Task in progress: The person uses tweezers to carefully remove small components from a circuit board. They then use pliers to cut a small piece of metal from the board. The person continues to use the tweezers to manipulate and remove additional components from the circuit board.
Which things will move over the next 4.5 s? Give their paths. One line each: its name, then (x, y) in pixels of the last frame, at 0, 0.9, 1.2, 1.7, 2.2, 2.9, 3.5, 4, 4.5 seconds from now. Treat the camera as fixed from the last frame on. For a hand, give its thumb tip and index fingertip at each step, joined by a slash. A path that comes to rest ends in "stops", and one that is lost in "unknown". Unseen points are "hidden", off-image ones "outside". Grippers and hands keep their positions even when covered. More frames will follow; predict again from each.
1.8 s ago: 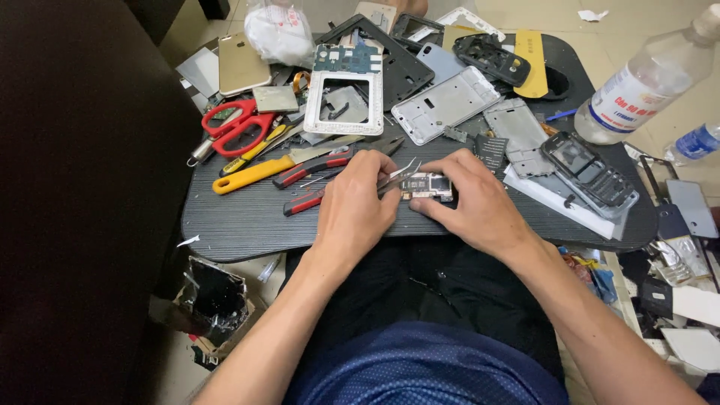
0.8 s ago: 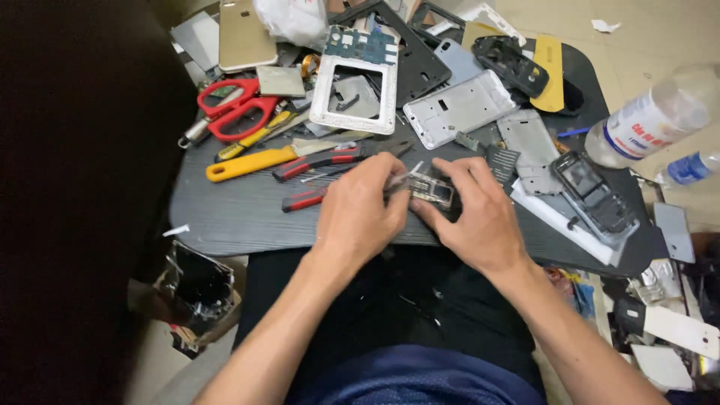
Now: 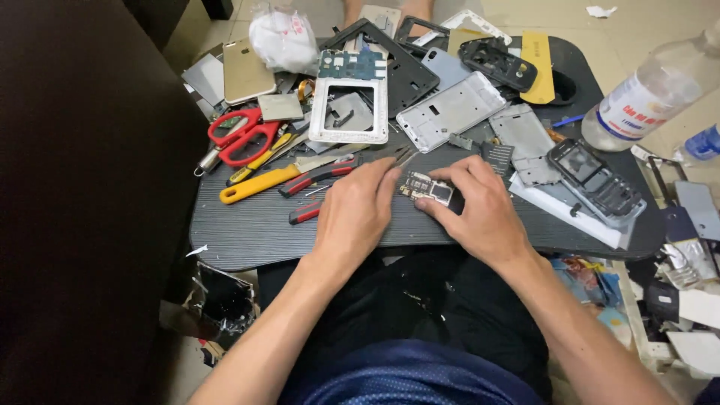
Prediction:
metal tweezers: (396, 163) (396, 187) (396, 190) (389, 194) (388, 196) (398, 184) (407, 188) stops
left hand: (396, 173)/(396, 163) (399, 190)/(397, 187) (399, 191)/(398, 188) (399, 196)/(397, 187) (405, 192)/(397, 192) (404, 189)/(390, 195) (408, 190)/(394, 199) stops

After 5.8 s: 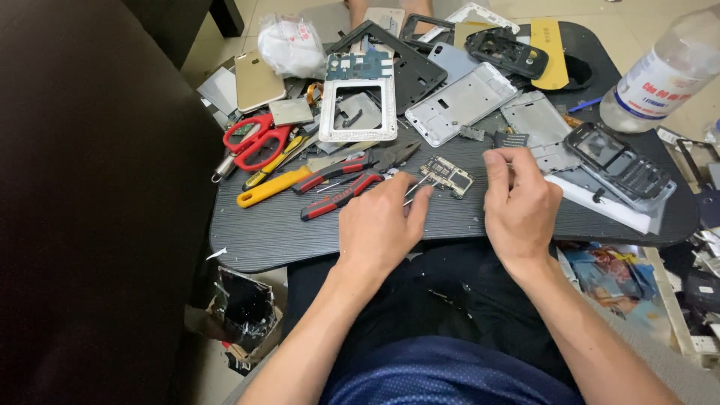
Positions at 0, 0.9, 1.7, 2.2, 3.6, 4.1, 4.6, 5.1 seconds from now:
right hand: (493, 151)/(486, 164) (470, 165)/(470, 167) (456, 169)/(468, 159) (452, 171)/(471, 146) (439, 189)/(458, 166) (444, 189)/(457, 166) (444, 187)/(453, 165) (441, 192)/(444, 168)

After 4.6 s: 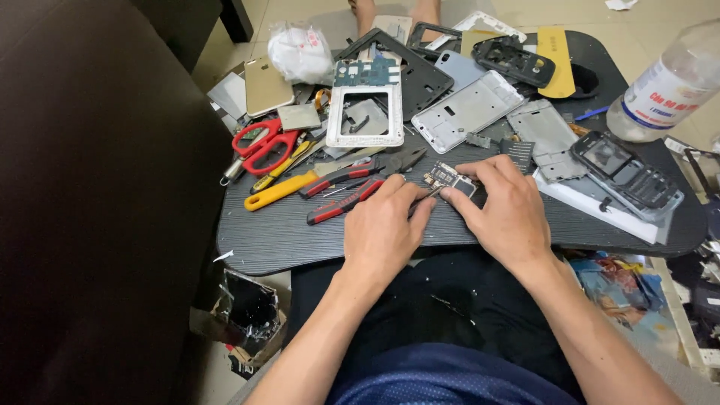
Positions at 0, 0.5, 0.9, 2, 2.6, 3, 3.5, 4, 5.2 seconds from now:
right hand: (450, 193)/(459, 171) (447, 198)/(450, 174) (447, 196)/(448, 173) (444, 197)/(451, 178) (446, 199)/(449, 176) (445, 198)/(448, 176) (444, 195)/(453, 175) (444, 193)/(461, 174) (495, 186)/(478, 165)

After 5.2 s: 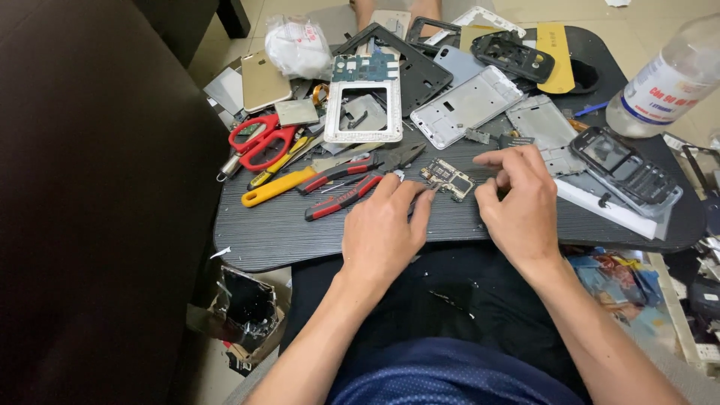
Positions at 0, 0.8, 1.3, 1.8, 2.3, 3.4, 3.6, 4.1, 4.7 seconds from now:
left hand: (427, 194)/(420, 190) (428, 200)/(419, 197) (426, 194)/(417, 196) (431, 193)/(421, 196) (429, 192)/(420, 196) (429, 178)/(422, 177) (426, 176)/(419, 176) (424, 176)/(415, 178) (425, 175)/(414, 178)
right hand: (495, 183)/(478, 162) (452, 186)/(460, 171) (450, 187)/(452, 168) (451, 187)/(451, 167) (450, 189)/(447, 167) (439, 198)/(450, 164) (439, 197)/(445, 166) stops

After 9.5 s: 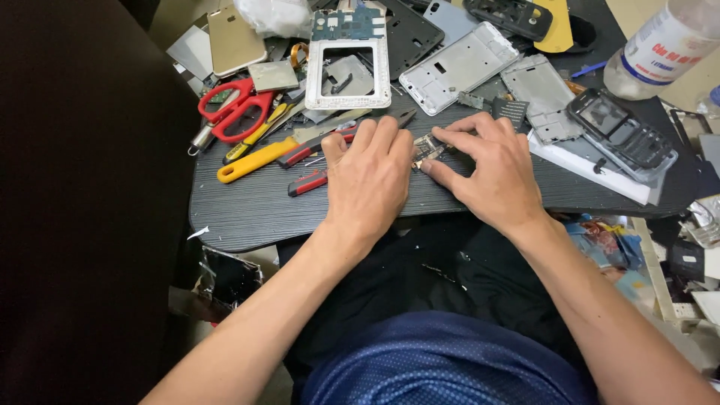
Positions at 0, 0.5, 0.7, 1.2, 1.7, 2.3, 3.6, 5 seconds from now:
metal tweezers: hidden hidden hidden hidden hidden (415, 150) (413, 146) (393, 135)
left hand: (414, 142)/(403, 146) (416, 144)/(403, 147) (411, 142)/(400, 145) (413, 145)/(401, 148) (412, 142)/(401, 149) (433, 157)/(412, 143) (417, 151)/(401, 151) (410, 135)/(394, 130)

